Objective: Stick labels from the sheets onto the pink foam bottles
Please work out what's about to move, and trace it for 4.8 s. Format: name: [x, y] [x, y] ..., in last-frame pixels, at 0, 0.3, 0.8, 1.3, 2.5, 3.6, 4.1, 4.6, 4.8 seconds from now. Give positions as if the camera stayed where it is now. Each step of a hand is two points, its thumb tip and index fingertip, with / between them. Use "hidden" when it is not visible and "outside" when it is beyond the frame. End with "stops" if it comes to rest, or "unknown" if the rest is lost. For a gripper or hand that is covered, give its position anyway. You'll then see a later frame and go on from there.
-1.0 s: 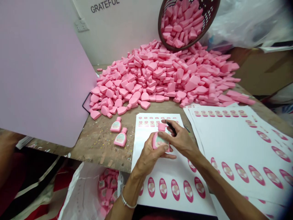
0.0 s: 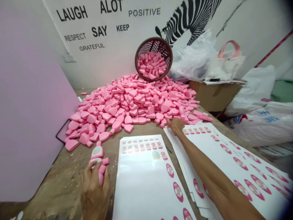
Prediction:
black tweezers: [169, 153] [169, 156] [162, 150] [163, 152] [166, 163] [161, 152] [167, 158] [165, 122] [162, 126]
pink foam bottle: [102, 172] [92, 186] stops
pink foam bottle: hidden [156, 165] [151, 158] [151, 156] [149, 163] [151, 165] [141, 165] [109, 165] [114, 158]
pink foam bottle: hidden hidden hidden hidden hidden hidden hidden [161, 123] [157, 128]
pale green label sticker: [156, 155] [156, 155] [156, 155] hidden [150, 165] [151, 167] [141, 167] [110, 165] [110, 165]
left hand: [107, 168]/[104, 160] [152, 180]/[151, 159] [154, 152]/[153, 155] [155, 151]/[154, 154] [138, 155]/[154, 157] [157, 172]/[157, 164] [136, 163]/[144, 164] [109, 165]/[105, 159] [121, 164]/[120, 158]
right hand: [167, 117]/[169, 118] [164, 161]/[171, 166] [162, 150]/[162, 152] [161, 152]/[163, 153] [155, 161]/[154, 160] [151, 160]/[155, 144] [155, 164]/[158, 150] [163, 125]/[165, 118] [160, 130]/[162, 122]

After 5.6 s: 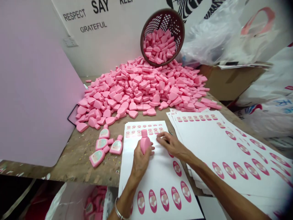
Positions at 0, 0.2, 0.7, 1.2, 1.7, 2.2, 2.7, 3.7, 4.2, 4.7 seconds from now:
black tweezers: [164, 139] [176, 152] [209, 145] [191, 154] [173, 163] [173, 167] [178, 161] [173, 162] [176, 154] [176, 158]
pink foam bottle: [145, 142] [133, 150] [135, 152] [143, 155] [157, 167] [157, 167] [156, 165] [156, 164] [157, 164] [154, 163]
white label sheet: [155, 166] [153, 165] [177, 159] [192, 153] [208, 146] stops
pale green label sticker: hidden hidden hidden [165, 166] [165, 166] [166, 170] [164, 164] [157, 165] [157, 165] [154, 164]
left hand: [152, 143]/[150, 141] [136, 146]/[138, 147] [137, 149]/[139, 149] [147, 152]/[148, 153] [160, 162]/[160, 162] [159, 162]/[160, 162] [147, 156]/[160, 158] [150, 157]/[161, 157] [161, 166]/[162, 159] [150, 160]/[155, 158]
right hand: [157, 140]/[157, 140] [168, 151]/[174, 147] [198, 144]/[200, 147] unknown

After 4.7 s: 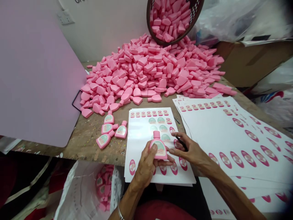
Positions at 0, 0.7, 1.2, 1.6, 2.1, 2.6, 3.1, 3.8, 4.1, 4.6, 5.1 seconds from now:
black tweezers: [181, 143] [158, 97] [172, 138] [165, 148] [167, 149] [169, 149] [171, 148] [171, 149] [170, 148] [173, 135] [177, 111]
pink foam bottle: [158, 147] [109, 129] [112, 134] stops
pink foam bottle: [156, 98] [153, 98] [145, 140] [146, 150] [146, 150] [145, 150] [151, 150] [151, 150] [151, 150] [153, 154] [123, 143]
pale green label sticker: [159, 148] [109, 128] [111, 133] stops
pale green label sticker: hidden [156, 151] [156, 151] [156, 151] [156, 151] [157, 152] [153, 152] [153, 151] [153, 150] [154, 155] [125, 145]
left hand: [155, 144]/[159, 142] [128, 128]/[127, 124] [148, 136]/[149, 136] [152, 147]/[151, 146] [152, 146]/[151, 145] [148, 145]/[149, 145] [140, 141]/[155, 140] [139, 141]/[156, 141] [157, 150]/[158, 143] [159, 155]/[159, 147] [124, 140]/[124, 139]
right hand: [170, 149]/[172, 136] [154, 105]/[157, 99] [169, 137]/[168, 137] [164, 147]/[164, 148] [163, 147]/[164, 150] [162, 148]/[167, 149] [159, 147]/[156, 145] [159, 147]/[157, 144] [161, 146]/[159, 140] [158, 142]/[161, 130] [171, 113]/[172, 109]

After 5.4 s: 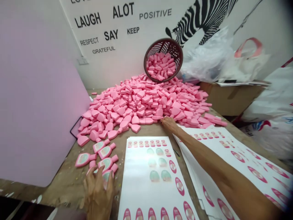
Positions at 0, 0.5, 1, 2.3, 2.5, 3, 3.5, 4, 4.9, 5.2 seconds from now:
black tweezers: [172, 147] [164, 161] [175, 171] [191, 171] [181, 177] [178, 181] [177, 179] [180, 181] [176, 181] [176, 180]
pink foam bottle: hidden [153, 176] [160, 179] [159, 179] [160, 180] [158, 182] [159, 181] [158, 178] [153, 182] [154, 182]
pale green label sticker: [166, 176] [166, 176] [166, 176] [174, 170] [164, 182] [161, 185] [160, 183] [161, 182] [157, 186] [157, 185]
left hand: [111, 172]/[106, 165] [160, 174]/[159, 169] [165, 173]/[165, 173] [153, 167]/[163, 170] [149, 167]/[163, 169] [146, 168]/[163, 170] [147, 167]/[164, 170] [152, 169]/[159, 171] [140, 168]/[159, 171] [140, 168]/[159, 172]
right hand: [160, 122]/[161, 119] [158, 160]/[160, 163] [173, 170]/[173, 171] [177, 167]/[178, 166] [169, 176]/[166, 171] [164, 180]/[162, 177] [164, 178]/[163, 175] [166, 180]/[164, 175] [161, 181]/[159, 174] [161, 181]/[159, 177]

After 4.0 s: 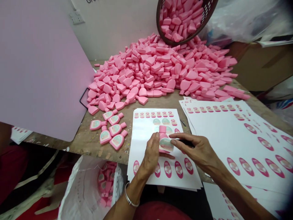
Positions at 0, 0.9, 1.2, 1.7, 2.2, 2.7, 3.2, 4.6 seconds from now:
black tweezers: [186, 142] [182, 142] [182, 142] [182, 142] [190, 140] [190, 140] [199, 135] [178, 142]
pink foam bottle: [164, 140] [159, 143] [160, 142] [160, 142] [153, 140] [152, 139] [154, 142] [159, 145]
pale green label sticker: [166, 144] [162, 146] [161, 146] [162, 145] [169, 142] [170, 142] [178, 136] [160, 146]
left hand: [158, 133]/[165, 135] [147, 132]/[165, 135] [147, 132]/[165, 135] [148, 132]/[165, 135] [159, 139]/[159, 135] [164, 144]/[159, 137] [146, 132]/[159, 137] [146, 133]/[164, 136]
right hand: [171, 141]/[169, 138] [167, 141]/[164, 138] [167, 141]/[165, 139] [167, 142]/[165, 140] [174, 138]/[173, 136] [175, 139]/[174, 137] [184, 132]/[181, 131] [165, 140]/[162, 134]

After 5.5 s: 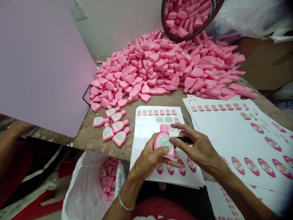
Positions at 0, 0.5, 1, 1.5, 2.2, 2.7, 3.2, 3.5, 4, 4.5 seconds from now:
black tweezers: [184, 140] [177, 127] [175, 140] [155, 98] [177, 133] [172, 136] [173, 135] [172, 137] [176, 139] [174, 138]
pink foam bottle: [164, 142] [165, 145] [135, 135] [116, 129] stops
pink foam bottle: hidden [145, 97] [145, 97] [145, 97] [152, 133] [154, 139] [154, 139] [154, 139] [157, 138] [157, 138]
pale green label sticker: [165, 144] [166, 149] [161, 144] [115, 128] stops
left hand: [169, 148]/[170, 137] [174, 159]/[173, 141] unknown
right hand: [171, 137]/[171, 126] [163, 137]/[170, 116] [164, 148]/[168, 130] [151, 101]/[155, 98] [174, 132]/[174, 132] [170, 135]/[171, 137] [169, 135]/[171, 134] [166, 136]/[170, 137] [165, 136]/[163, 134] [164, 137]/[162, 134]

